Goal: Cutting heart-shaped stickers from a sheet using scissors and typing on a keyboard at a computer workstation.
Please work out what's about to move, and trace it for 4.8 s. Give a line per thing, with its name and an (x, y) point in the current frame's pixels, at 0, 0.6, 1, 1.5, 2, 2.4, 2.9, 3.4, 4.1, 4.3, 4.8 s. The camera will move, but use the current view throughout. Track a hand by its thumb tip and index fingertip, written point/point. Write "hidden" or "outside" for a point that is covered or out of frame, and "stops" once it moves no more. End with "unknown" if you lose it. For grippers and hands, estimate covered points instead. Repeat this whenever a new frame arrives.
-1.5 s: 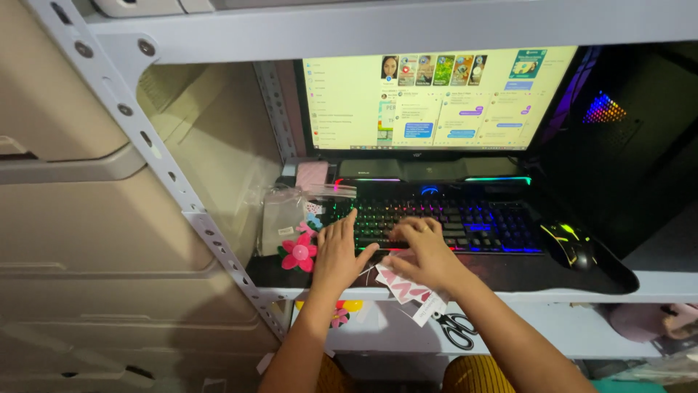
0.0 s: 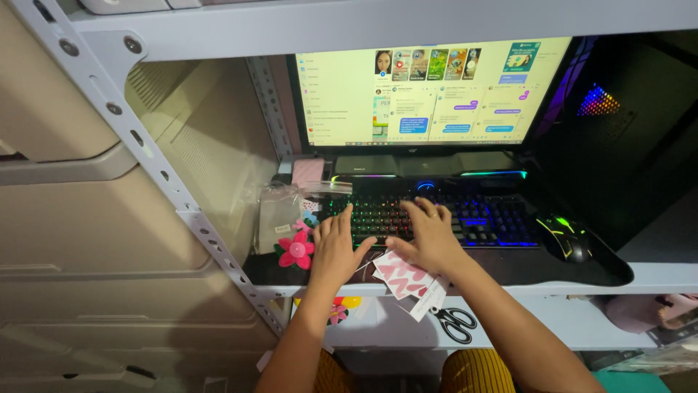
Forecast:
left hand: (376, 240)/(349, 205) (376, 238)/(346, 199) (372, 235)/(345, 197) (375, 240)/(347, 200) (376, 239)/(348, 200) (377, 239)/(349, 200) (378, 238)/(368, 206) (365, 233)/(358, 202) (364, 231)/(349, 203) stops
right hand: (387, 244)/(401, 205) (389, 259)/(392, 234) (394, 260)/(395, 238) (373, 250)/(382, 226) (397, 250)/(404, 216) (393, 252)/(402, 227) (394, 239)/(405, 207) (366, 246)/(377, 214) (422, 229)/(433, 214) (424, 228)/(436, 214) (403, 253)/(402, 241)

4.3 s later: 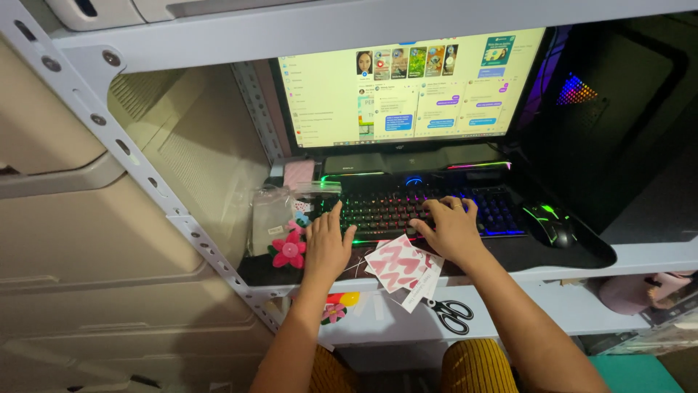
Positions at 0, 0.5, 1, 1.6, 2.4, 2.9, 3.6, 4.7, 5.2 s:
right hand: (414, 222)/(424, 208) (393, 247)/(392, 236) (377, 230)/(376, 222) (435, 221)/(442, 211) (448, 227)/(456, 221) (449, 229)/(456, 223) (376, 237)/(376, 212) (403, 236)/(400, 227) (370, 247)/(371, 227)

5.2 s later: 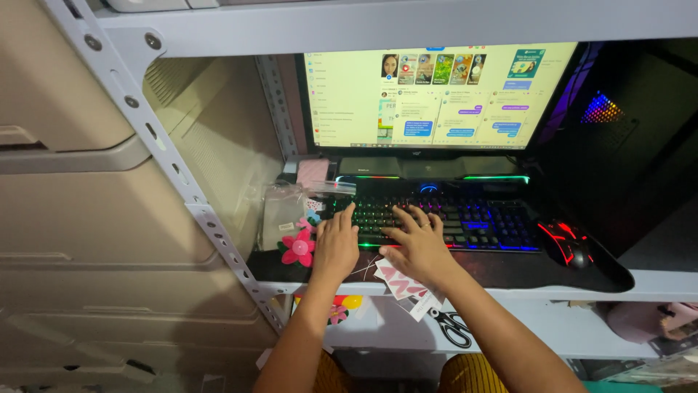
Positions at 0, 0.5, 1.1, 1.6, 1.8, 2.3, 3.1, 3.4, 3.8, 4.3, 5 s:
red striped heart card: (425, 294) (425, 294) (425, 294) (425, 294) (425, 294) (425, 294) (434, 279) (439, 281) (446, 281) (485, 261) (445, 276)
pink zigzag heart card: (400, 278) (400, 278) (400, 278) (400, 278) (400, 278) (400, 278) (415, 271) (416, 274) (417, 272) (408, 256) (430, 249)
white paper strip: (422, 308) (422, 308) (422, 308) (422, 308) (422, 308) (422, 308) (421, 308) (432, 312) (441, 317) (494, 303) (451, 322)
left hand: (356, 227)/(353, 204) (359, 229)/(353, 207) (365, 230)/(356, 214) (365, 229)/(355, 213) (366, 230)/(355, 212) (366, 229)/(355, 211) (411, 281)/(399, 250) (410, 284)/(396, 249) (397, 269)/(392, 269) (380, 253)/(373, 236) (410, 282)/(409, 266)
right hand: (381, 252)/(383, 232) (410, 244)/(416, 223) (411, 243)/(424, 211) (406, 244)/(413, 224) (430, 238)/(442, 213) (451, 240)/(465, 220) (440, 305)/(427, 309) (443, 295)/(440, 317) (451, 300)/(452, 314) (509, 290)/(506, 293) (458, 308)/(454, 304)

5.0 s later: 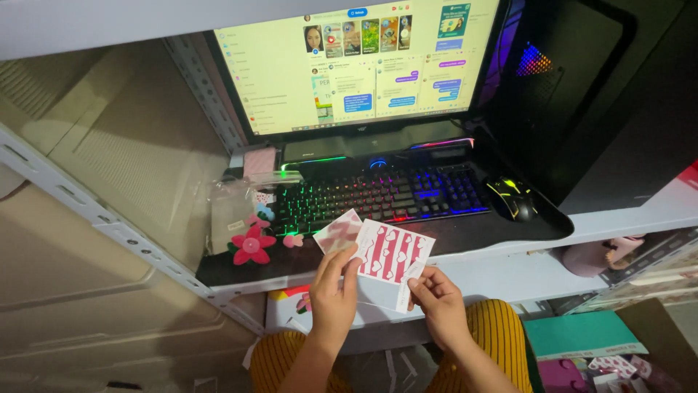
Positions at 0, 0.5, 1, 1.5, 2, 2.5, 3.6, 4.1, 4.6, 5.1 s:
red striped heart card: (392, 253) (372, 252) (272, 240) (260, 264) (312, 239) (332, 262) (337, 273) (335, 271) (341, 280) (348, 286)
black-handled scissors: (423, 293) (423, 293) (412, 289) (409, 296) (399, 330) (403, 320) (403, 316) (403, 312) (406, 314) (410, 313)
white paper strip: (405, 296) (391, 308) hidden hidden hidden hidden hidden hidden hidden hidden
left hand: (357, 265)/(354, 249) (333, 258)/(333, 256) (253, 277)/(234, 274) (255, 307)/(241, 291) (305, 287)/(290, 266) (311, 310)/(302, 280) (314, 324)/(305, 291) (315, 324)/(305, 288) (316, 329)/(310, 295) (322, 333)/(318, 299)
right hand: (412, 281)/(409, 277) (393, 300)/(394, 276) (414, 296)/(423, 287) (427, 309)/(423, 296) (402, 354)/(412, 344) (421, 365)/(382, 337) (425, 370)/(384, 339) (415, 360)/(390, 340) (415, 353)/(385, 335) (414, 353)/(390, 333)

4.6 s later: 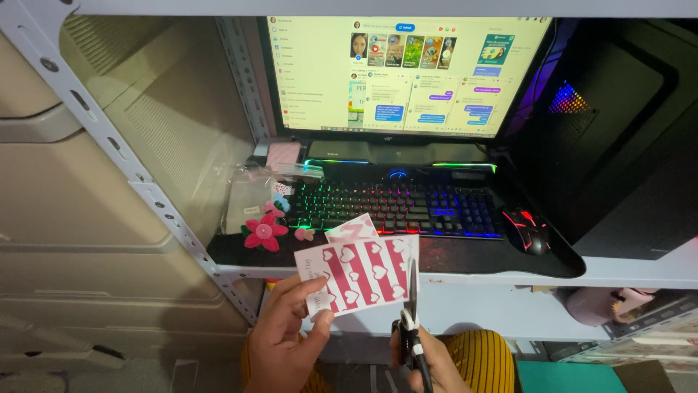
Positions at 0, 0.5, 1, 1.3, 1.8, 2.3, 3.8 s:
red striped heart card: (358, 275) (364, 282) (361, 282) (360, 284) (348, 307) (364, 287) (343, 274)
black-handled scissors: (410, 324) (415, 324) (412, 321) (412, 321) (438, 296) (441, 265) (396, 342)
left hand: (325, 318)/(323, 285) (331, 324)/(331, 291) (329, 325)/(328, 292) (330, 326)/(329, 291) (318, 303)/(321, 296) (366, 315)/(321, 248) (350, 313)/(336, 284)
right hand: (417, 362)/(386, 342) (417, 362)/(391, 340) (412, 352)/(391, 340) (410, 350)/(392, 340) (421, 330)/(412, 321) (390, 301)/(401, 292) (372, 374)/(381, 370)

